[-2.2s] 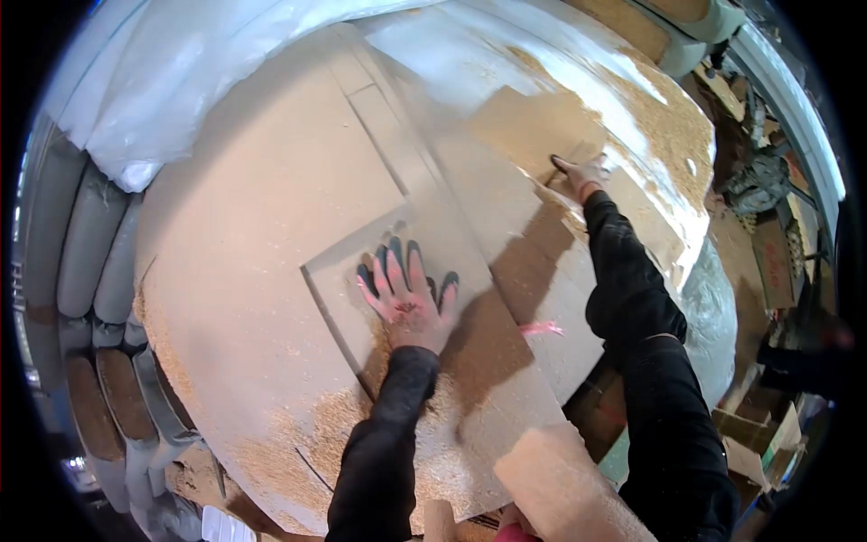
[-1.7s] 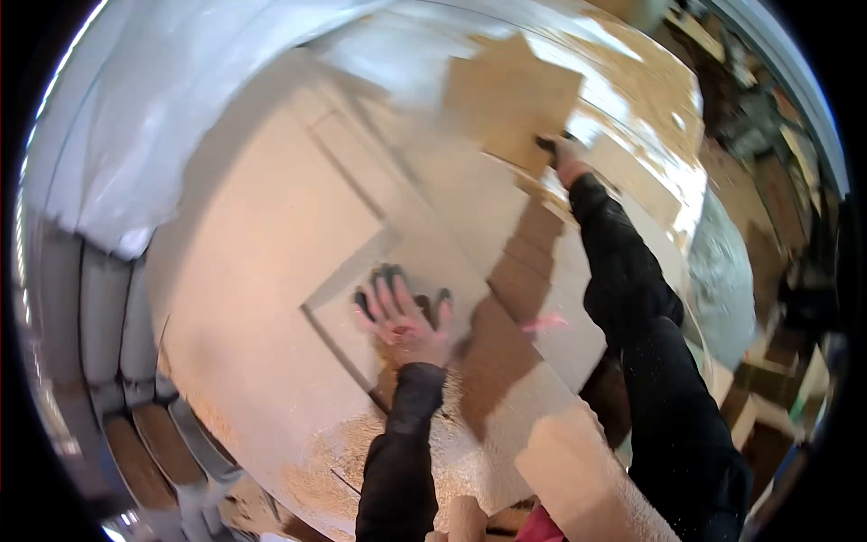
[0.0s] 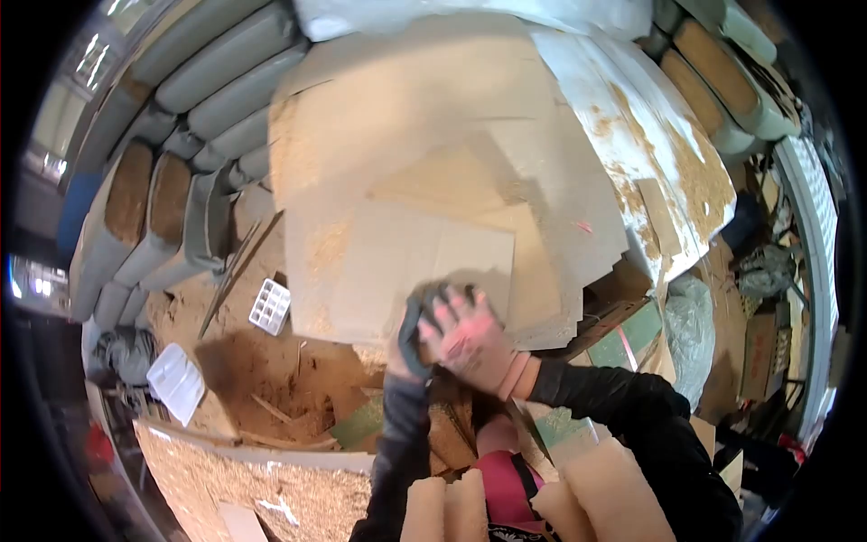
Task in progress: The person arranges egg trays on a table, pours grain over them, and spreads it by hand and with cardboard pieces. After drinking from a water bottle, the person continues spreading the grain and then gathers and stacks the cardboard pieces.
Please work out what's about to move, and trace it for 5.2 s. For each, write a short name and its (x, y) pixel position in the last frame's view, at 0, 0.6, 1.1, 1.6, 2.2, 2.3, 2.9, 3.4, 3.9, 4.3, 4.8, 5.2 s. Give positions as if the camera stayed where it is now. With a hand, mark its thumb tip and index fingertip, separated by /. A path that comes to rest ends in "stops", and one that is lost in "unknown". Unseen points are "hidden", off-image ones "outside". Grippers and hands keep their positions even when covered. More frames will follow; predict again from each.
rectangular pale cardboard pieces: (427, 268) outside stops
stack of large cardboard sheets: (413, 156) (413, 156) (433, 181) (428, 194) (417, 215) (416, 215) (431, 201) (393, 202) stops
bundle of long cardboard flaps: hidden hidden hidden hidden hidden hidden (578, 205) (536, 168) (495, 163) (543, 235) (548, 133) (689, 127)
left hand: (411, 312)/(421, 295) outside (261, 304)/(256, 302) (243, 318)/(249, 318) (285, 343)/(285, 345) (299, 341)/(287, 339) (484, 264)/(469, 224) (481, 264)/(466, 220) (488, 265)/(472, 226) (502, 307)/(497, 273) (476, 249)/(460, 197) (468, 224)/(447, 176)
right hand: (439, 341)/(431, 320) outside (559, 262)/(567, 258) (599, 282)/(599, 280) (588, 242)/(583, 247) (585, 263)/(584, 257) (587, 265)/(603, 250) (591, 265)/(598, 253) (541, 326)/(563, 290) (584, 306)/(584, 283) (693, 186)/(676, 157) (788, 218)/(779, 171)

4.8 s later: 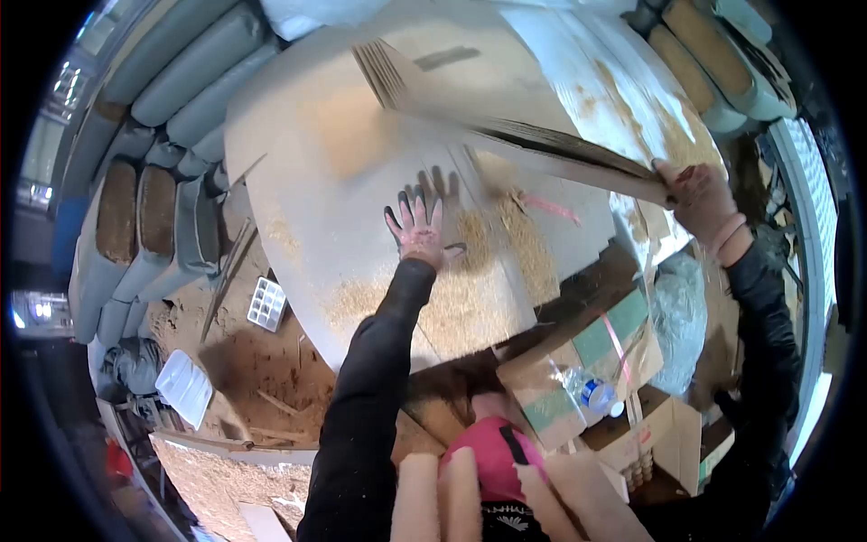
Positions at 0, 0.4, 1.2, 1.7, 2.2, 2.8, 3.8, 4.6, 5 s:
bundle of long cardboard flaps: (522, 140) (676, 128) outside outside outside outside hidden hidden hidden
bundle of small square cardboard pieces: hidden hidden hidden hidden hidden hidden (459, 153) (442, 23) (421, 42)
left hand: (455, 252)/(436, 202) (447, 227)/(423, 179) outside/(350, 532) outside outside outside (349, 309)/(309, 272) (421, 179)/(393, 139) (424, 179)/(394, 140)
right hand: (676, 195)/(659, 163) (778, 231)/(772, 184) (536, 491)/(510, 455) outside outside outside (442, 206)/(448, 199) (473, 28)/(468, 25) (466, 45)/(469, 49)

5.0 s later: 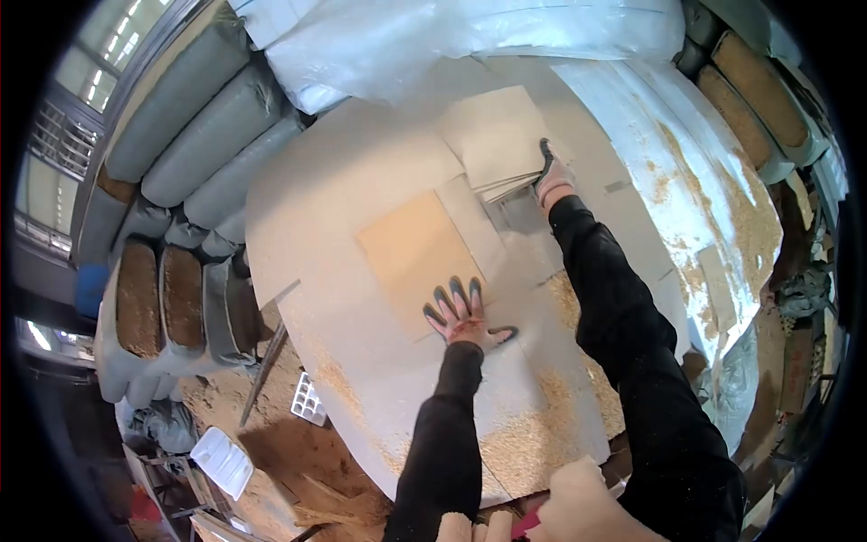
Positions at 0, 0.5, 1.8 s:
bundle of small square cardboard pieces: (496, 140) (396, 75) hidden
right hand: (549, 139)/(549, 141) (416, 111)/(431, 79) (815, 254)/(807, 212)

